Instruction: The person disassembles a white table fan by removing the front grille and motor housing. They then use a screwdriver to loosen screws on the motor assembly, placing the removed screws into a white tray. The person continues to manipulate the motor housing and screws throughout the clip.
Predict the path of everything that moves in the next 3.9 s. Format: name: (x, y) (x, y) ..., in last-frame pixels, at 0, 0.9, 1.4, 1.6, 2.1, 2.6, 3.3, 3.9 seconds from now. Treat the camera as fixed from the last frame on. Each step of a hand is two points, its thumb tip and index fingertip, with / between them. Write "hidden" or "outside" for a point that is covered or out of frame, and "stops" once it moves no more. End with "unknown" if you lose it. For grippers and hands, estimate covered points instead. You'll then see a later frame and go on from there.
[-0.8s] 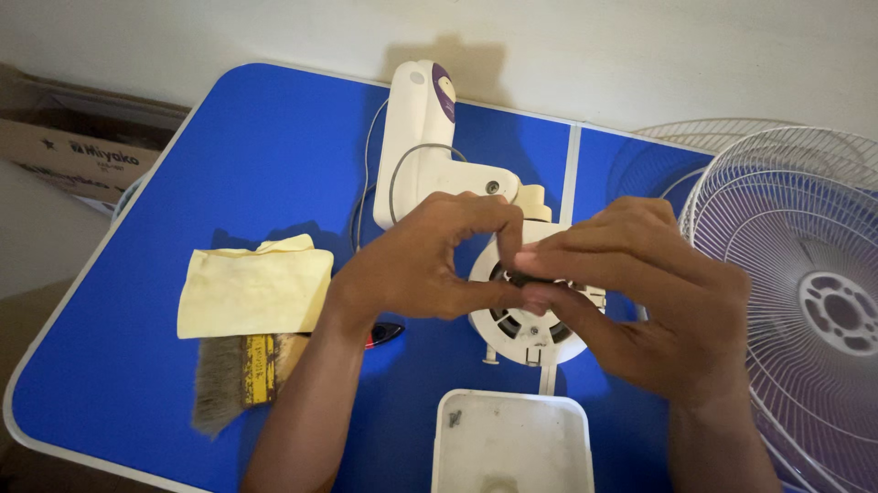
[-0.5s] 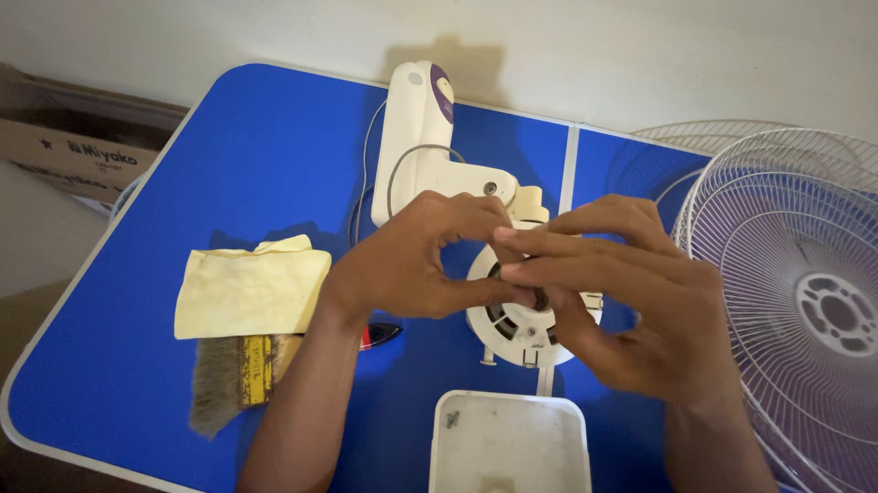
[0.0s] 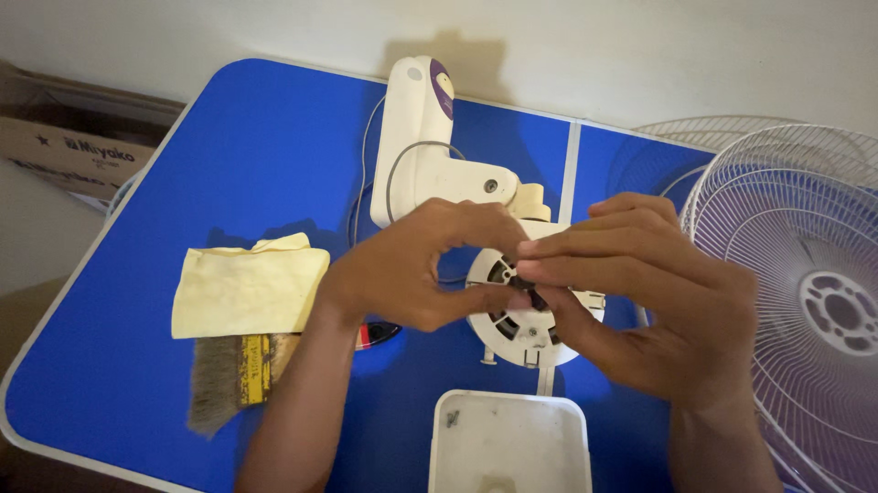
black-handled screwdriver: (528, 286) (535, 277) (533, 275) (535, 278) (535, 279) (593, 248) stops
left hand: (517, 313)/(530, 266) (526, 306)/(503, 273) (521, 305)/(506, 274) (524, 314)/(535, 278) (531, 327)/(514, 278) (501, 298)/(499, 283) (492, 301)/(506, 278) (495, 307)/(508, 292)
right hand: (537, 285)/(542, 268) (525, 290)/(559, 243) (517, 297)/(548, 244) (534, 292)/(536, 246) (543, 300)/(541, 245) (611, 252)/(625, 193) (610, 252)/(630, 194) (606, 247)/(625, 193)

